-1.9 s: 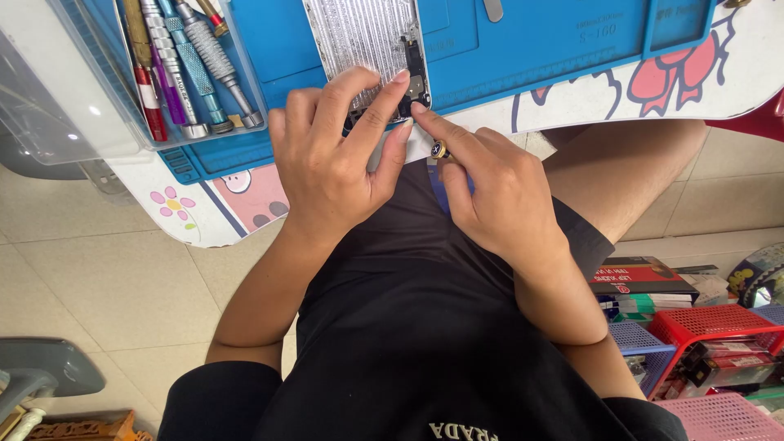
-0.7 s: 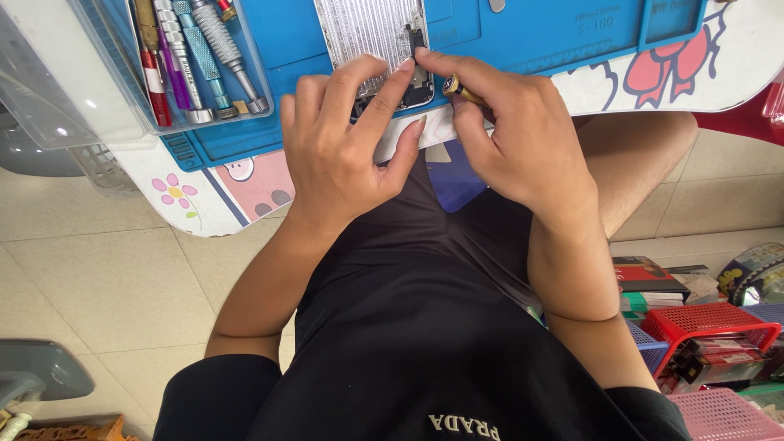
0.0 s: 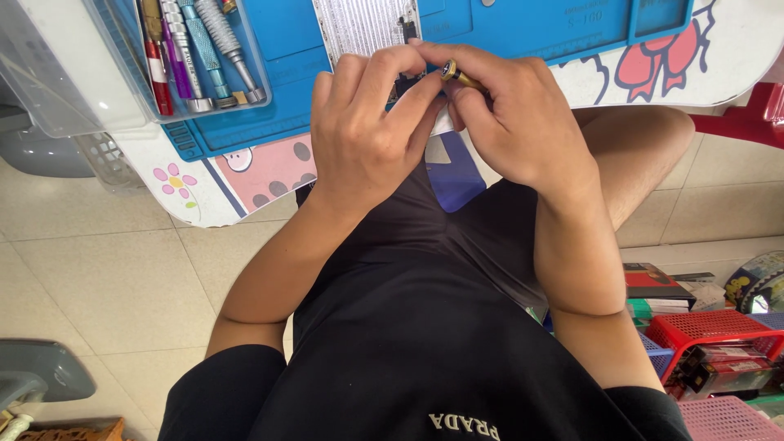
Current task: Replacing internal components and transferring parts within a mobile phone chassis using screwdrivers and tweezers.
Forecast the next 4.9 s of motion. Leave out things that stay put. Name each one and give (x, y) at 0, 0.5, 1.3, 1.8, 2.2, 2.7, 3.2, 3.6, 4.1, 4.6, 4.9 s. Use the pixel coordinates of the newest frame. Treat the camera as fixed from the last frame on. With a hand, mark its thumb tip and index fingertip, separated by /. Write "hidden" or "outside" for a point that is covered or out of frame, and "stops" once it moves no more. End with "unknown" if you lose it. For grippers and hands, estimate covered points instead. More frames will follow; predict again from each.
gold precision screwdriver: (469, 81) (471, 74) (456, 78) (456, 79) (456, 83) (456, 83) (453, 85) stops
small metal bracket: hidden hidden (376, 21) (385, 10) (384, 11) (392, 13) stops
left hand: (433, 93)/(434, 71) (423, 75)/(433, 68) (347, 37)/(352, 33) (353, 52)/(362, 26) (362, 43)/(366, 16) (384, 42)/(378, 20) (380, 33)/(378, 20) (378, 34)/(380, 21) (376, 28)/(382, 20) (378, 31)/(384, 17) (378, 31)/(380, 23)
right hand: (463, 84)/(420, 46) (461, 81)/(426, 47) (429, 82)/(414, 35) (425, 81)/(412, 32) (426, 83)/(413, 39) (424, 83)/(413, 36) stops

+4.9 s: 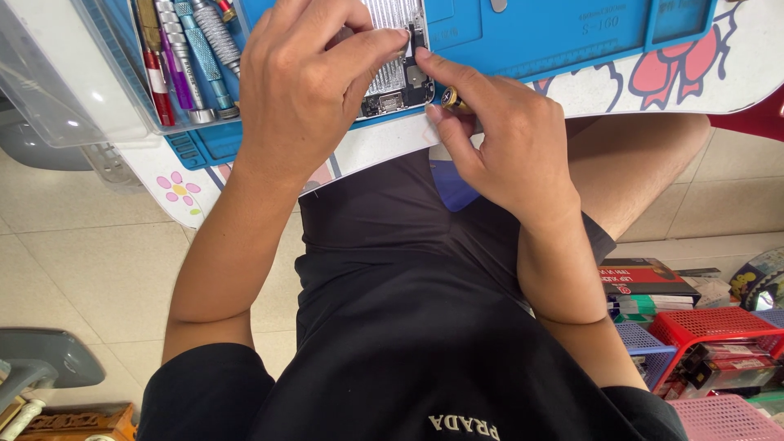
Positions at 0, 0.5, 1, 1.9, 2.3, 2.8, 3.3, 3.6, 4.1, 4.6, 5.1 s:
gold precision screwdriver: (459, 104) (460, 94) (444, 90) (443, 89) (509, 108) (668, 112) outside (605, 6) (654, 29) (635, 48) (634, 36)
small metal bracket: (410, 32) (411, 30) (407, 29) (406, 30) (407, 26) (398, 35) (389, 43) (390, 39) stops
left hand: (389, 50)/(391, 43) (392, 49)/(390, 42) (387, 48)/(387, 43) (407, 100)/(391, 50) (404, 91)/(392, 49) (401, 93)/(391, 42) (392, 95)/(382, 47) (393, 93)/(384, 42) (393, 98)/(383, 46) stops
right hand: (433, 106)/(423, 57) (424, 96)/(430, 30) (413, 98)/(425, 31) (404, 129)/(432, 36) (473, 88)/(484, 36) (771, 117)/(660, 82) (621, 9)/outside (587, 10)/(570, 1) (686, 54)/(640, 3) (661, 56)/(603, 35) (660, 43)/(604, 23)

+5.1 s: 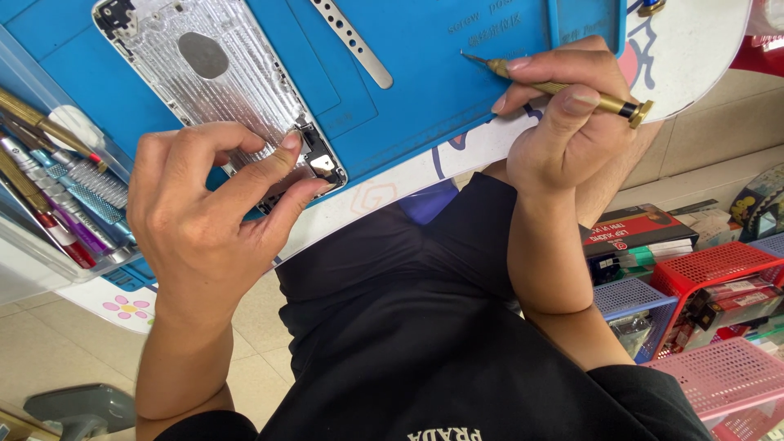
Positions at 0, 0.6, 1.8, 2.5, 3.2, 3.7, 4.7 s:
gold precision screwdriver: (561, 88) (485, 141) (471, 150) (468, 160) (469, 154) (483, 145) (419, 131)
tiny screw: (462, 51) (387, 121) (387, 97) (382, 113) (385, 110) (391, 103) (349, 110)
left hand: (325, 184)/(292, 143) (330, 188)/(293, 149) (324, 176)/(294, 155) (329, 191)/(301, 155) (330, 192)/(300, 153) (323, 184)/(301, 160) (325, 179)/(296, 147)
right hand: (584, 108)/(530, 64) (443, 126)/(463, 117) (429, 138)/(440, 117) (428, 142)/(424, 135) (428, 139)/(430, 131) (425, 135)/(433, 118) (363, 116)/(376, 107)

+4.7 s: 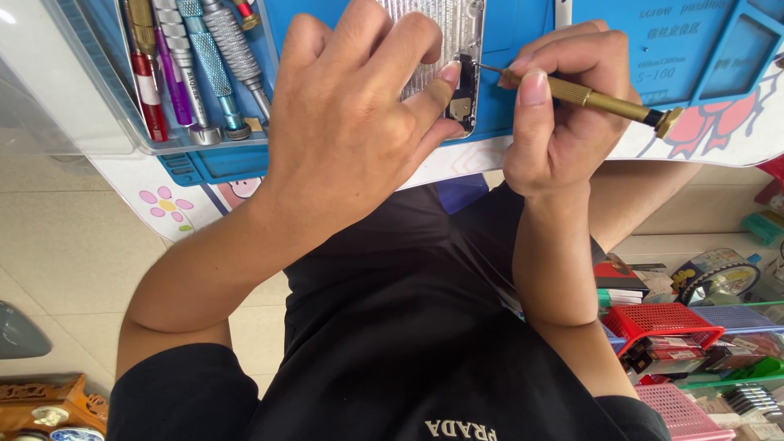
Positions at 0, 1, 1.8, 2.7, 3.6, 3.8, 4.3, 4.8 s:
gold precision screwdriver: (582, 96) (568, 79) (542, 96) (535, 125) (547, 111) (563, 113) (552, 110) (558, 115)
small metal bracket: (466, 60) (458, 63) (456, 74) (459, 81) (458, 79) (458, 76) stops
left hand: (453, 121)/(446, 76) (450, 125)/(438, 86) (448, 126)/(434, 95) (445, 149)/(435, 94) (447, 144)/(438, 89) stops
right hand: (533, 65)/(535, 62) (526, 74)/(519, 70) (492, 93)/(491, 87) (481, 104)/(538, 115) (484, 106)/(542, 111) (471, 108)/(552, 103) (498, 97)/(542, 93) (528, 112)/(537, 91)

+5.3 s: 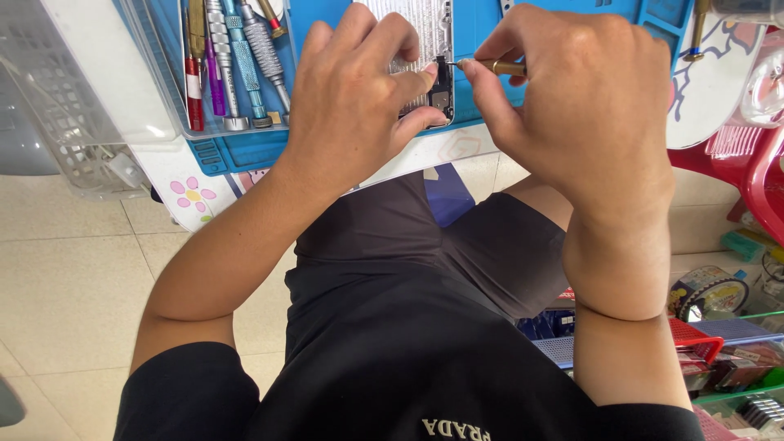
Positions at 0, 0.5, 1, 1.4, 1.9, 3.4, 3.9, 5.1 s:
gold precision screwdriver: (514, 69) (535, 96) (629, 66) (627, 80) (622, 70) (538, 88) (536, 87) (528, 85)
tiny screw: hidden hidden hidden (566, 39) (570, 40) (456, 84) stops
left hand: (434, 125)/(425, 80) (438, 124)/(435, 62) (440, 84)/(459, 34) (439, 85)/(455, 54) (434, 80)/(451, 51) (456, 97)/(454, 67) (456, 93)/(454, 79) (455, 94)/(445, 84)
right hand: (478, 62)/(500, 66) (505, 92)/(508, 79) (640, 69)/(628, 53) (636, 83)/(620, 67) (623, 68)/(600, 59) (549, 80)/(546, 74) (541, 78)/(538, 72) (532, 77)/(532, 71)

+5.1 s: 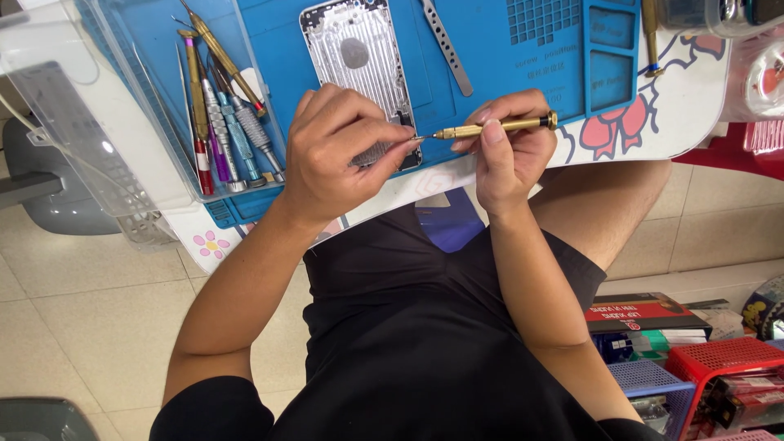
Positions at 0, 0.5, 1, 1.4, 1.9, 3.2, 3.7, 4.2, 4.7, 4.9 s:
left hand: (418, 146)/(405, 140) (420, 149)/(405, 139) (418, 154)/(401, 138) (410, 148)/(400, 138) (410, 149)/(400, 140) (411, 149)/(401, 141) (411, 150)/(403, 138) (419, 146)/(413, 134) (397, 152)/(411, 120) (368, 125)/(387, 88)

